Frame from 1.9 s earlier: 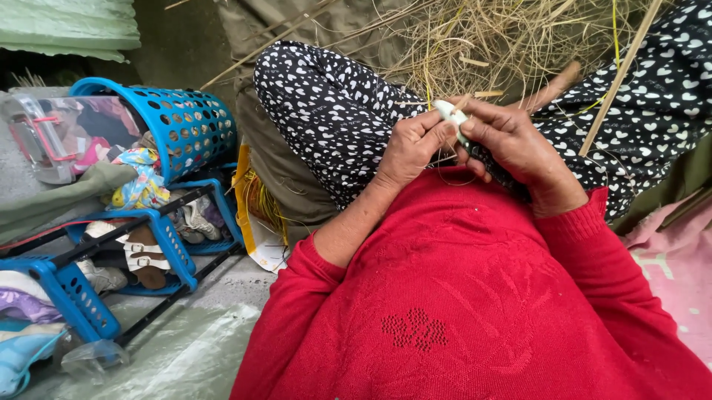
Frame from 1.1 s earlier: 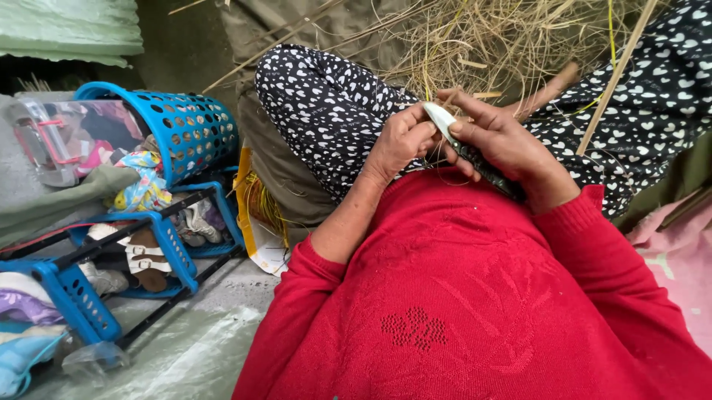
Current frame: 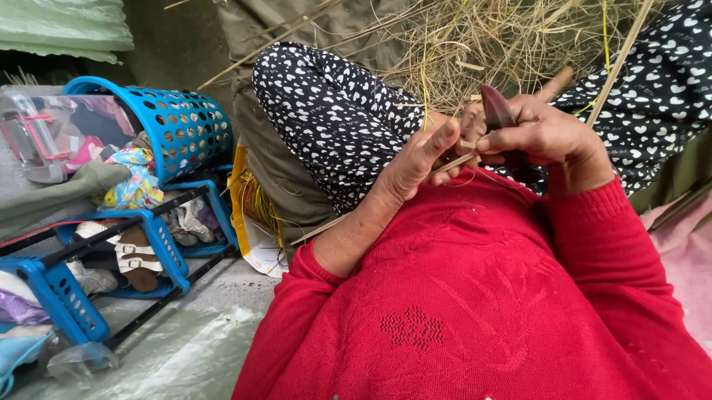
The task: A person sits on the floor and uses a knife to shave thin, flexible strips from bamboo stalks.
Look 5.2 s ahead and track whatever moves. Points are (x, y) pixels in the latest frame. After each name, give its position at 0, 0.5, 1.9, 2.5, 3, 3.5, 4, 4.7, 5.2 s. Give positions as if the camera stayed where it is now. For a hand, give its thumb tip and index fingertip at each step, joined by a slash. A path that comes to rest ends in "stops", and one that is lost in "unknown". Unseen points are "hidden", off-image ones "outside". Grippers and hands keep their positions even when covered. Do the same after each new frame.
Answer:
knife with black handle: (506, 128) (521, 127) (667, 81) (693, 69) (687, 85) outside outside outside (471, 113)
thin shaved bamboo strip: (447, 167) (468, 144) outside outside stops
long pale bamboo strip: (619, 64) (619, 64) (619, 64) (619, 64) (677, 30) (603, 3) (590, 12) (522, 24) (522, 24)
left hand: (456, 129)/(470, 155) (462, 145)/(472, 146) outside outside (624, 58)/(623, 68) (512, 66)/(520, 64) (484, 92)/(497, 82) (543, 85)/(560, 61) (434, 6)/outside
right hand: (489, 144)/(482, 149) (484, 143)/(481, 133) (666, 48)/(666, 35) outside outside outside outside outside (467, 114)/(481, 88)

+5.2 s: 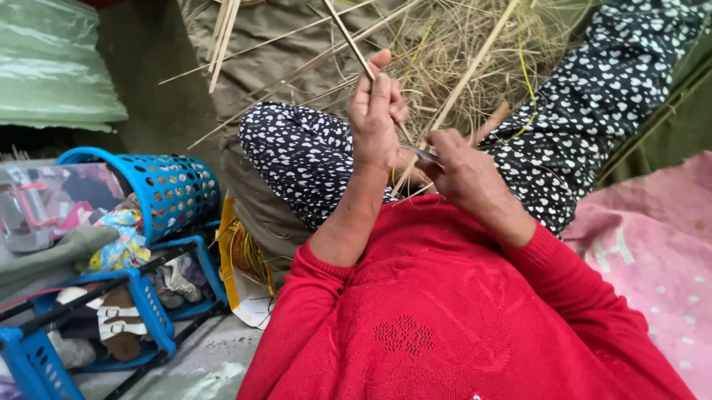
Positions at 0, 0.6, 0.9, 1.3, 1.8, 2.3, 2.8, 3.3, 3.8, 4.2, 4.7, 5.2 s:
knife with black handle: (432, 159) (472, 130) (423, 145) (427, 160) (462, 134) (440, 152) (420, 169) (446, 134) (501, 115) (426, 170) (568, 79) (436, 153)
flat bamboo strip with green back: (356, 50) (382, 55) (436, 65) (451, 79) (432, 126) (404, 97) (433, 110) (416, 128) (377, 113) (434, 108) (340, 137) (285, 115)
left hand: (387, 78)/(387, 53) (364, 104)/(375, 103) (393, 130)/(400, 125) (392, 151)/(403, 146) (357, 208)/(366, 203) (354, 188)/(363, 180) (370, 186)/(374, 179) (343, 213)/(350, 205) (327, 210)/(336, 204) (371, 194)/(378, 187) (280, 223)/(285, 214) (284, 114)/(280, 110)
right hand: (428, 159)/(436, 138) (473, 125)/(468, 115) (418, 122)/(401, 104) (419, 142)/(401, 131) (453, 113)/(444, 117) (435, 132)/(428, 130) (411, 150)/(400, 147) (445, 106)/(433, 108) (493, 94)/(485, 91) (416, 153)/(417, 159) (556, 43)/(556, 45) (430, 140)/(410, 124)

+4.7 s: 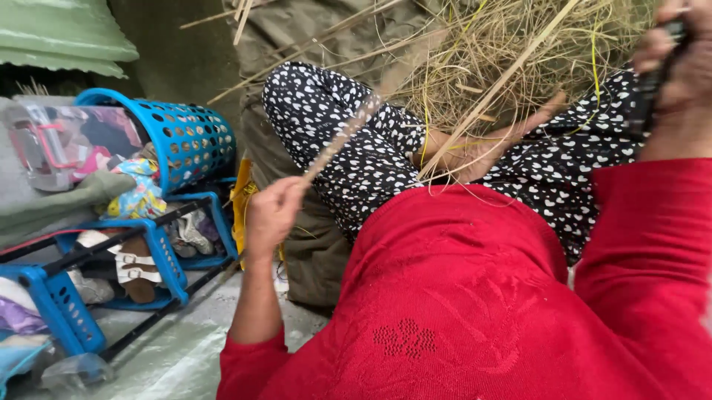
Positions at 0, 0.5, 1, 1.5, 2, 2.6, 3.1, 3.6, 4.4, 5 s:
knife with black handle: (662, 61) (487, 133) (516, 79) (448, 143) (468, 133) (583, 52) (437, 163) (477, 114) (434, 162) (487, 106)
flat bamboo strip with green back: (376, 100) (320, 66) (454, 79) (465, 55) (477, 64) (445, 110) (469, 67) (479, 63) (467, 62) (472, 81)
left hand: (299, 187)/(305, 178) (319, 65)/(315, 59) (421, 136)/(434, 122) (412, 125)/(424, 126) (399, 155)/(411, 156) (340, 205)/(348, 203) (406, 148)/(409, 149) (394, 160)/(397, 153) (398, 149)/(401, 151) (392, 167)/(393, 159)
right hand: (661, 12)/(659, 15) (483, 117)/(462, 94) (508, 48)/(507, 51) (437, 123)/(434, 125) (459, 111)/(462, 120) (574, 2)/(566, 10) (425, 142)/(425, 145) (473, 86)/(475, 93) (416, 143)/(429, 146) (479, 83)/(474, 88)

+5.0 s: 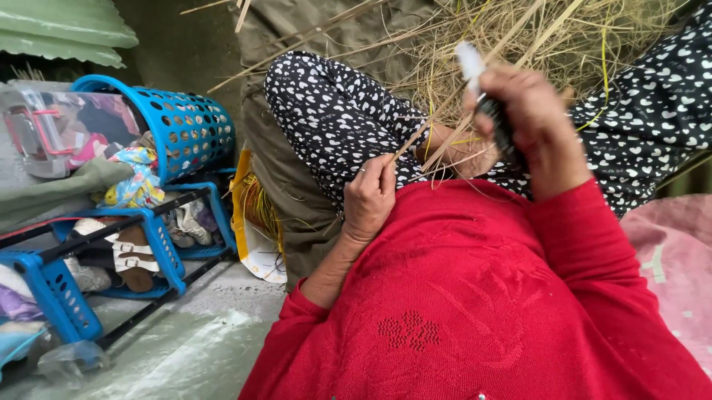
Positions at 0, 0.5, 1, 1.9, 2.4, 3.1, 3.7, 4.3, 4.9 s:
knife with black handle: (488, 106) (565, 59) (538, 69) (492, 86) (617, 42) (467, 135) (453, 165) (529, 90) (455, 153)
flat bamboo strip with green back: (473, 80) (465, 100) (411, 71) (449, 86) (428, 75) (470, 73) (480, 70) (465, 103) (469, 73)
left hand: (391, 167)/(393, 159) (367, 189)/(369, 179) (349, 178)/(354, 184) (374, 181)/(376, 175) (359, 184)/(364, 181) (390, 178)/(396, 180) (400, 178)/(411, 153) (373, 206)/(385, 190) (389, 179)/(396, 160)
right hand: (480, 83)/(476, 88) (563, 21)/(549, 19) unknown

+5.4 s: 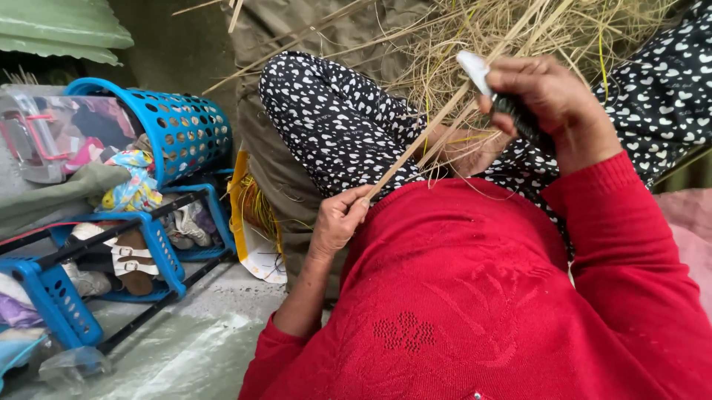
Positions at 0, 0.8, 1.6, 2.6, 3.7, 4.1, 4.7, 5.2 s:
knife with black handle: (501, 102) (484, 112) (465, 144) (508, 100) (459, 166) (465, 172) (466, 158) (553, 104)
flat bamboo strip with green back: (454, 100) (476, 64) (470, 80) (453, 108) (464, 100) (465, 110) (461, 107) (422, 95)
left hand: (366, 205)/(374, 189) (377, 184)/(379, 175) (375, 204)/(385, 201) (365, 211)/(370, 205) (428, 143)/(426, 160) (448, 165)/(436, 170) (450, 145)/(441, 147) (412, 117)/(424, 118)
right hand: (498, 70)/(493, 76) (473, 83)/(467, 89) (455, 131)/(442, 136) (502, 69)/(494, 71) (453, 141)/(428, 111) (456, 149)/(432, 121) (456, 132)/(443, 99) (559, 69)/(556, 36)

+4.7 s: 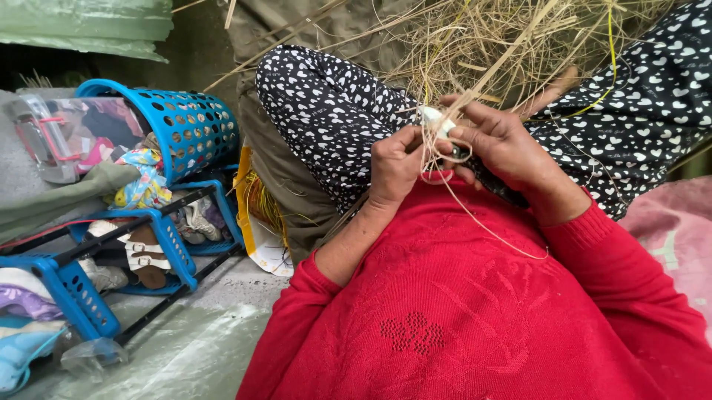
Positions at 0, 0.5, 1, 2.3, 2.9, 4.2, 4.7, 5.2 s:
knife with black handle: (467, 156) (558, 98) (465, 148) (481, 139) (470, 157) (478, 148) (541, 123) (472, 152)
flat bamboo strip with green back: (462, 102) (422, 90) (444, 104) (441, 121) (448, 125) (444, 131) (437, 118) (436, 125)
left hand: (450, 142)/(442, 144) (412, 113)/(424, 113) (431, 122)/(444, 133) (456, 129)/(445, 139) (440, 134)/(445, 148) (470, 137)/(466, 144) (433, 129)/(443, 125) (453, 135)/(456, 144)
right hand: (456, 129)/(443, 95) (564, 61)/(561, 26) (458, 126)/(439, 86) (486, 111)/(478, 77) (461, 133)/(446, 100) (471, 127)/(458, 97) (539, 94)/(535, 52) (465, 128)/(450, 97)

